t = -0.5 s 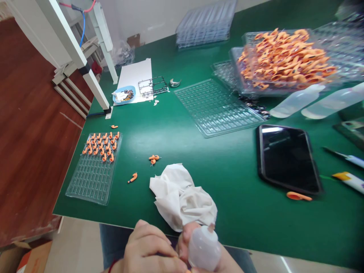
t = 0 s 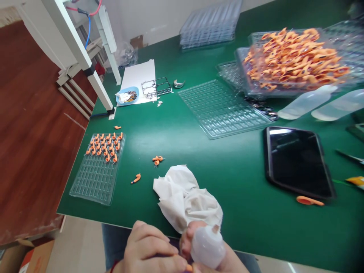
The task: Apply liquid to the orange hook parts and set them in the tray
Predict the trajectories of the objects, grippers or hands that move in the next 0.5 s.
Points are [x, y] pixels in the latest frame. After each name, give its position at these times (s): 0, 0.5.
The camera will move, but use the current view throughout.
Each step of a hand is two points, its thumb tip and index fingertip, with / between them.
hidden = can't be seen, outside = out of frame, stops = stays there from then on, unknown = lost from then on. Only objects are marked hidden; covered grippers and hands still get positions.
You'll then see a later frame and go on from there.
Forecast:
orange hook part: [189, 268] [168, 227]
left hand: [182, 272]/[186, 264] [161, 225]/[166, 228]

